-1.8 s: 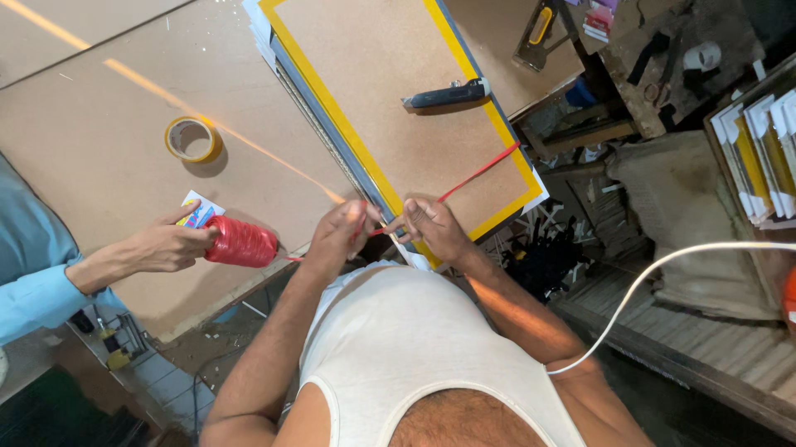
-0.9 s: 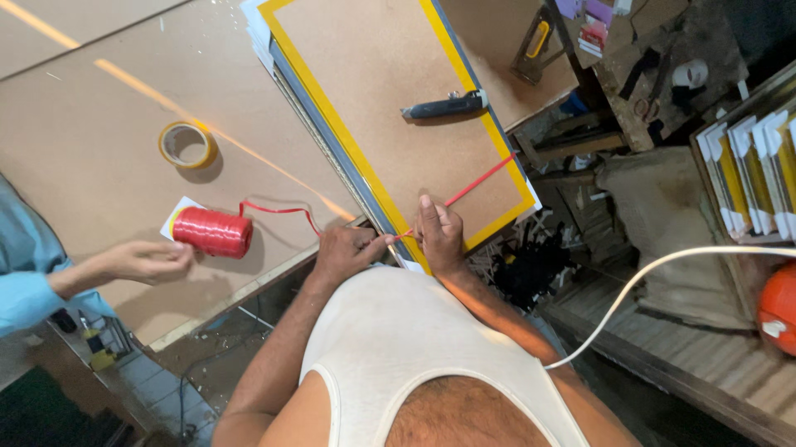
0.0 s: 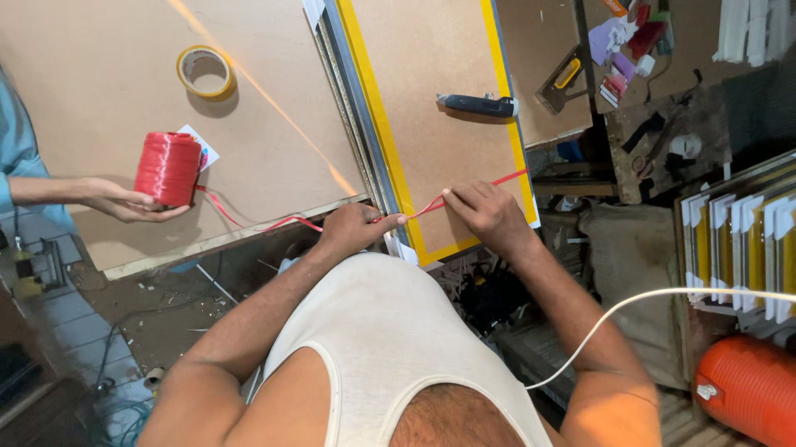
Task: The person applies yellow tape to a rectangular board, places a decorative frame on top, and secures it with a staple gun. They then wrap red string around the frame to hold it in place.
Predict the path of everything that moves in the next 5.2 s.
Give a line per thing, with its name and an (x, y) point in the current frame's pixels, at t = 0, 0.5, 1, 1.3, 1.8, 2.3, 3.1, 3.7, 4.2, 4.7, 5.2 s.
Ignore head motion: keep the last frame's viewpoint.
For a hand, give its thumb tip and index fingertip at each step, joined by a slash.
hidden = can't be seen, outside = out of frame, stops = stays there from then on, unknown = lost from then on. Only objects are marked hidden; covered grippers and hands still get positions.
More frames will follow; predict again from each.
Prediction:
stack of yellow-taped frames: (429, 106) (429, 106) (429, 106) (429, 106) (429, 106) (429, 106) (429, 106) (429, 106) (429, 106) (429, 106) (452, 109)
black utility knife: (478, 106) (478, 106) (478, 106) (478, 106) (478, 106) (478, 106) (478, 106) (478, 106) (395, 248) (413, 51) (413, 51)
red plastic string: (420, 212) (422, 213) (420, 213) (423, 213) (405, 220) (412, 211) (395, 207) (394, 216) (364, 217) (236, 139) (248, 25)
left hand: (403, 221)/(374, 237) (403, 221)/(369, 239) (402, 221)/(371, 239) (403, 222)/(372, 241) (404, 220)/(378, 233) (411, 213)/(409, 219) (404, 211)/(404, 222) (376, 216)/(360, 225) (360, 180)/(367, 209) (240, 122)/(263, 123) (265, 2)/(283, 13)
right hand: (462, 212)/(448, 191) (444, 225)/(450, 206) (454, 210)/(458, 201) (458, 213)/(468, 195) (398, 255)/(399, 255) (424, 213)/(424, 212) (406, 216)/(414, 223) (457, 169)/(464, 181) (401, 229)/(389, 225) (533, 228)/(559, 236) (519, 236)/(501, 208)

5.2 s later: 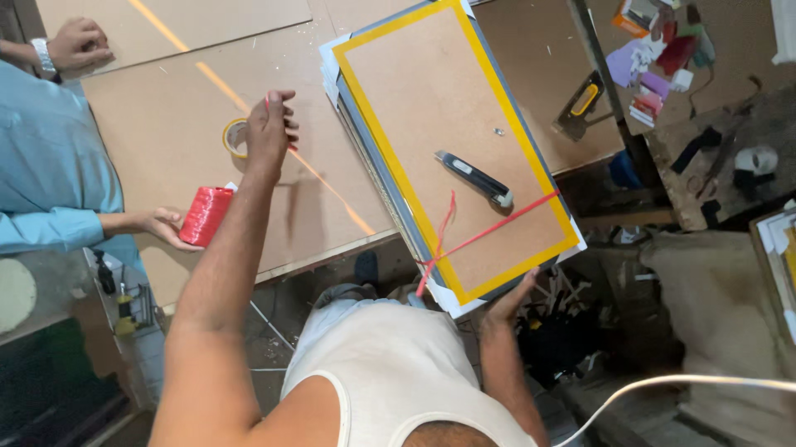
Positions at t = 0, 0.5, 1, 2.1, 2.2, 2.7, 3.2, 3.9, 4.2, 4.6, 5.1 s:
stack of yellow-taped frames: (454, 149) (520, 189) (421, 201) (414, 139) (416, 137) (422, 144) stops
red plastic string: (267, 102) (290, 190) (260, 217) (302, 276) (306, 273) (351, 242) (466, 234) (426, 227) (405, 239) (404, 248) (419, 250)
left hand: (277, 83)/(297, 89) (412, 115)/(422, 122) (313, 284)/(327, 273) (344, 217)/(358, 212) (350, 222)/(365, 219) (359, 248)/(361, 251) (429, 270)/(408, 276) (408, 240)/(402, 240) (395, 239)/(400, 246) (407, 256)/(400, 250) (412, 257)/(408, 249)
right hand: (540, 270)/(522, 242) (652, 238)/(624, 221) (528, 83)/(502, 102) (504, 189)/(459, 194) (511, 184)/(459, 192) (533, 164)/(547, 115) (578, 175)/(578, 178) (343, 293)/(344, 290) (385, 270)/(385, 271) (404, 257)/(406, 250) (411, 231)/(433, 225)

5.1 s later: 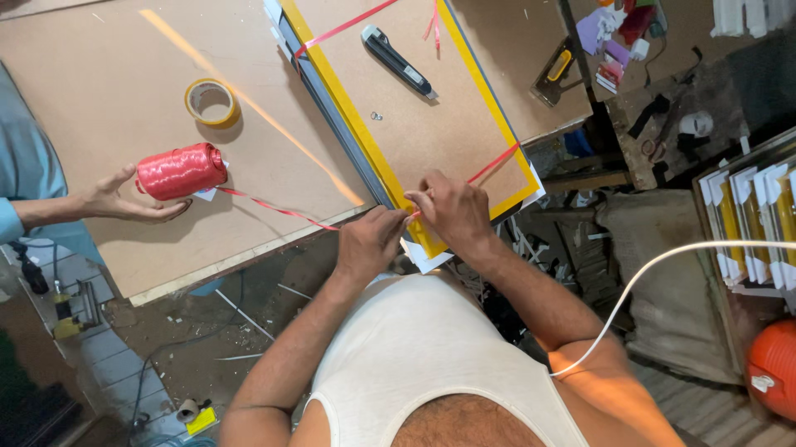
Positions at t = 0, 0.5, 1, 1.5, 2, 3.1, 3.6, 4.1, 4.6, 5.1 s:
red plastic string: (413, 216) (408, 221) (385, 229) (391, 213) (389, 207) (413, 208) (416, 205) (404, 214) (394, 202) (388, 217)
left hand: (406, 223)/(402, 216) (396, 227)/(387, 217) (370, 237)/(349, 251) (390, 228)/(385, 212) (396, 236)/(380, 228) (398, 218)/(381, 228) (400, 213)/(381, 227) (401, 210)/(381, 221) (392, 212)/(386, 206) (384, 213)/(395, 222)
right hand: (405, 197)/(426, 190) (417, 213)/(433, 230) (407, 206)/(402, 228) (411, 195)/(413, 222) (391, 213)/(403, 223) (456, 200)/(439, 184) (443, 201)/(444, 191) (388, 244)/(395, 245) (394, 189)/(394, 192) (393, 223)/(406, 216)

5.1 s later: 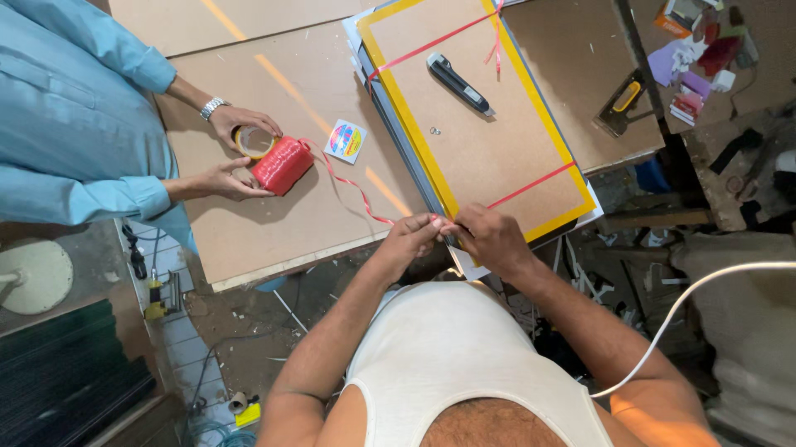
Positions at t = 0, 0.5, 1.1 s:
black utility knife: (459, 84) (453, 80) (444, 231)
red plastic string: (442, 225) (434, 224) (397, 226)
left hand: (438, 222)/(448, 231) (421, 217)/(425, 206) (369, 208)/(389, 211)
right hand: (446, 230)/(458, 225) (447, 100)/(469, 80) (421, 239)/(438, 213)

